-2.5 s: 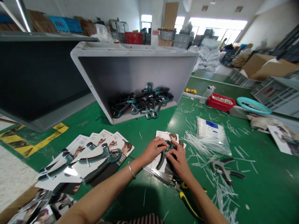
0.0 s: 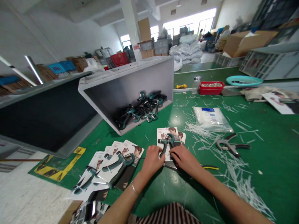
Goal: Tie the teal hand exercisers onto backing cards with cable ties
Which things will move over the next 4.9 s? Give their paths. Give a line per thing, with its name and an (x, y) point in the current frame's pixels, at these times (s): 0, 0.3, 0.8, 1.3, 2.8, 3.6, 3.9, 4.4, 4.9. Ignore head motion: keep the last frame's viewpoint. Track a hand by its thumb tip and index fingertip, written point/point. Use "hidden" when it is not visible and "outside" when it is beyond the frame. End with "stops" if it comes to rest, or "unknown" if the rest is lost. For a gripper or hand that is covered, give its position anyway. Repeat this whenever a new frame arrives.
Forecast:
teal hand exerciser: (169, 143) (168, 143) (167, 143) (169, 142) (170, 143) (170, 141) (171, 141) (171, 141) (165, 136)
printed backing card: (168, 147) (165, 146) (166, 144) (168, 147) (167, 145) (168, 141) (168, 142) (168, 142) (162, 138)
yellow-handled cutters: (206, 170) (206, 170) (206, 170) (206, 170) (206, 170) (201, 157) (183, 147) (181, 145) (180, 162)
white cable tie: hidden (159, 152) (164, 150) (162, 152) (165, 152) hidden hidden hidden hidden
left hand: (163, 155)/(162, 153) (156, 153)/(159, 152) (162, 152)/(164, 152) (162, 153)/(164, 151) (164, 158)/(164, 154) (165, 143)/(163, 141) (165, 143)/(163, 141) (165, 143)/(163, 141) (160, 143)/(158, 142)
right hand: (172, 154)/(169, 156) (170, 155)/(167, 157) (166, 151)/(165, 151) (170, 154)/(170, 156) (171, 152)/(170, 155) (204, 158)/(196, 160) (188, 150)/(182, 139) (187, 151)/(181, 144) (184, 170)/(180, 154)

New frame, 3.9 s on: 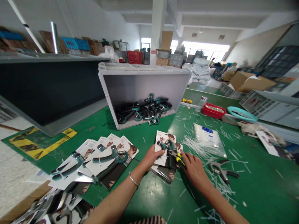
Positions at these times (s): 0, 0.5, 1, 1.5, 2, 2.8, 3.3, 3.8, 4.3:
teal hand exerciser: (169, 150) (168, 151) (165, 144) (167, 155) (120, 157) (102, 164) (49, 223) hidden hidden
printed backing card: (165, 150) (165, 150) (161, 145) (164, 153) (119, 159) (103, 161) outside hidden hidden
pile of carded hand exercisers: (93, 162) (93, 162) (93, 162) (93, 162) (93, 162) (51, 184) outside outside hidden
yellow-handled cutters: (180, 159) (177, 157) (172, 174) (171, 188) (202, 187) stops
stack of backing cards: (167, 170) (167, 170) (167, 170) (167, 170) (167, 170) (167, 170) (167, 170) (167, 170) (165, 157)
left hand: (165, 151)/(162, 148) (165, 151)/(162, 148) (161, 150)/(157, 147) (160, 158)/(156, 152) (102, 151)/(100, 140) (19, 186)/(22, 198) outside outside (159, 150)/(158, 142)
right hand: (184, 164)/(181, 152) (183, 165)/(178, 156) (176, 183)/(176, 166) (169, 197)/(163, 185) (167, 197)/(169, 174) (90, 182)/(91, 161) outside unknown

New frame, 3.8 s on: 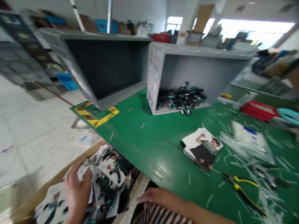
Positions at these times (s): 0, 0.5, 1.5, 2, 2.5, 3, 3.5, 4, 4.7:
stack of backing cards: (202, 149) (201, 147) (203, 149) (214, 149) (223, 147) stops
printed backing card: (203, 148) (201, 147) (203, 149) (214, 148) (225, 143) (206, 144) (202, 140) (197, 136) (196, 137)
white cable tie: hidden hidden (247, 145) (259, 152) (238, 148) (249, 157) (235, 148) (212, 135) (213, 137)
left hand: (92, 169)/(86, 162) (201, 141)/(197, 132) (197, 145)/(192, 138) (210, 145)/(207, 140) (238, 155)/(230, 159) (198, 142)/(195, 136) unknown

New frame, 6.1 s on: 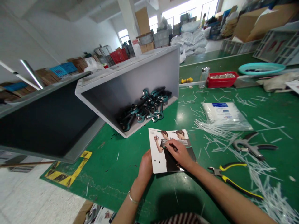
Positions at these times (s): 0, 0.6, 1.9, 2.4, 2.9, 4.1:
printed backing card: (164, 151) (165, 151) (164, 154) (165, 153) (163, 154) (171, 150)
white cable tie: (165, 146) (166, 145) (166, 142) (164, 146) (163, 152) hidden
left hand: (157, 155)/(161, 155) (157, 153)/(159, 149) (158, 167)/(163, 168) (159, 158)/(161, 160) (157, 157)/(158, 153) (163, 155)/(162, 151)
right hand: (167, 146)/(166, 146) (168, 146)/(167, 146) (169, 144)/(168, 145) (168, 147)/(166, 147) (165, 154)/(164, 151) (209, 127)/(210, 129)

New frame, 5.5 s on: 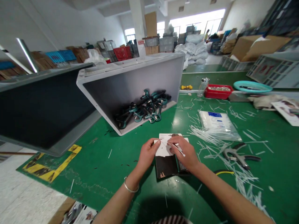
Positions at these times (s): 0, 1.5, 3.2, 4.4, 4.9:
teal hand exerciser: hidden hidden (153, 123) (173, 155) (174, 154)
white cable tie: (177, 147) (169, 142) (168, 163) hidden hidden
left hand: (161, 142)/(162, 141) (165, 152)/(168, 152) (152, 123)/(151, 123) (169, 144)/(171, 142) (171, 149)/(172, 149)
right hand: (171, 144)/(168, 144) (170, 145)/(168, 145) (186, 157)/(184, 145) (178, 160)/(176, 159) (174, 149)/(174, 151)

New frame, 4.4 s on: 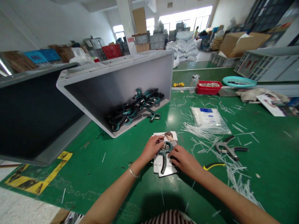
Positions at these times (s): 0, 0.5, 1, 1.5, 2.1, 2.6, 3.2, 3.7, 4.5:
printed backing card: (166, 154) (166, 154) (166, 154) (166, 154) (162, 148) (164, 151) stops
teal hand exerciser: (167, 154) (168, 152) (167, 152) (167, 152) (165, 147) stops
left hand: (163, 142)/(165, 140) (165, 147)/(166, 147) (165, 147)/(166, 147) (165, 149)/(167, 149) (172, 162)/(172, 164) (163, 167)/(160, 165) (161, 162)/(163, 162) (161, 162)/(162, 162) (163, 164)/(164, 166)
right hand: (172, 158)/(170, 157) (168, 147)/(168, 149) (166, 153)/(168, 155) (167, 151)/(167, 153) (168, 147)/(165, 143) (170, 164)/(169, 164) (166, 160)/(164, 160) (165, 161)/(166, 163) (164, 163)/(165, 164)

